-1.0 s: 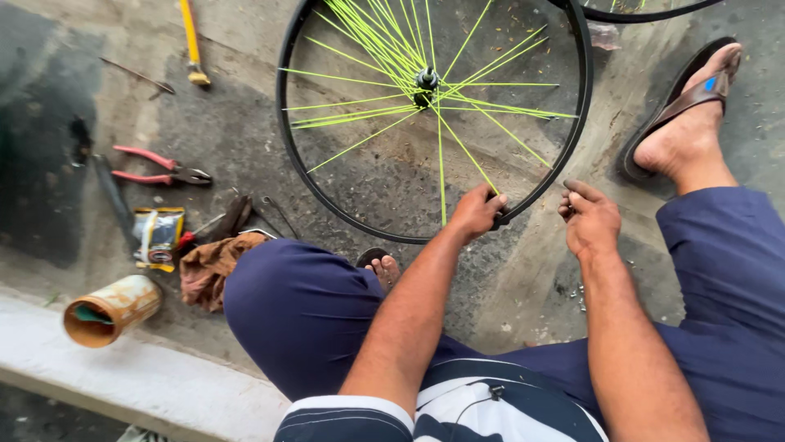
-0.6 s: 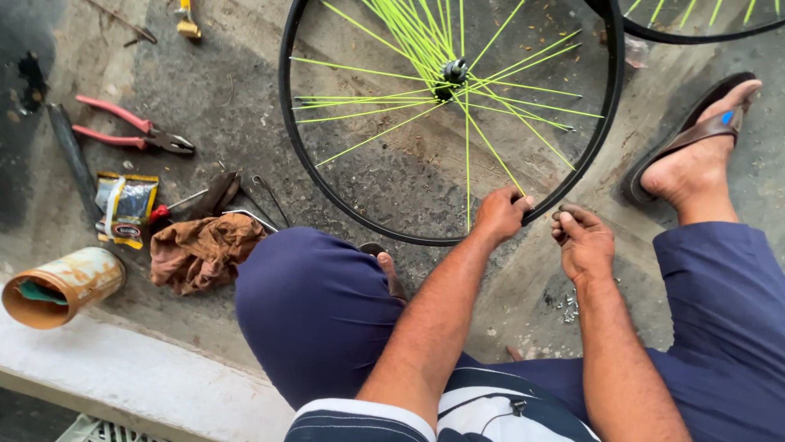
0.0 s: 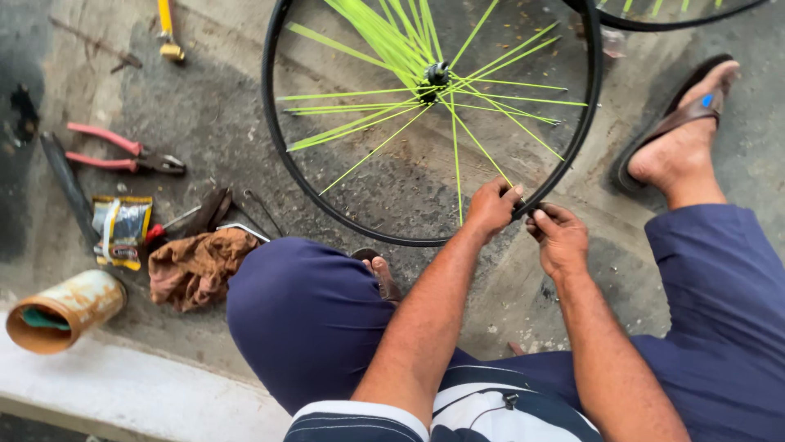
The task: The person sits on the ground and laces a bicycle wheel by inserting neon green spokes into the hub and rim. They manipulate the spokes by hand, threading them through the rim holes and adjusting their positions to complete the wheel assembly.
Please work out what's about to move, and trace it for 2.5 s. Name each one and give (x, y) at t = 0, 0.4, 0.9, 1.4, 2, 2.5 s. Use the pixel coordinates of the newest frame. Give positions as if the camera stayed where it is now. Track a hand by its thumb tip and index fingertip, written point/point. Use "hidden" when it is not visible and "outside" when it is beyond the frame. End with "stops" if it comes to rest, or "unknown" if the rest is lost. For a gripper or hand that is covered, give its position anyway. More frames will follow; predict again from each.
right hand: (538, 214)/(539, 205) (538, 214)/(536, 209) (548, 207)/(531, 218) (548, 207)/(534, 225) (544, 212)/(530, 220) (528, 216)/(529, 208)

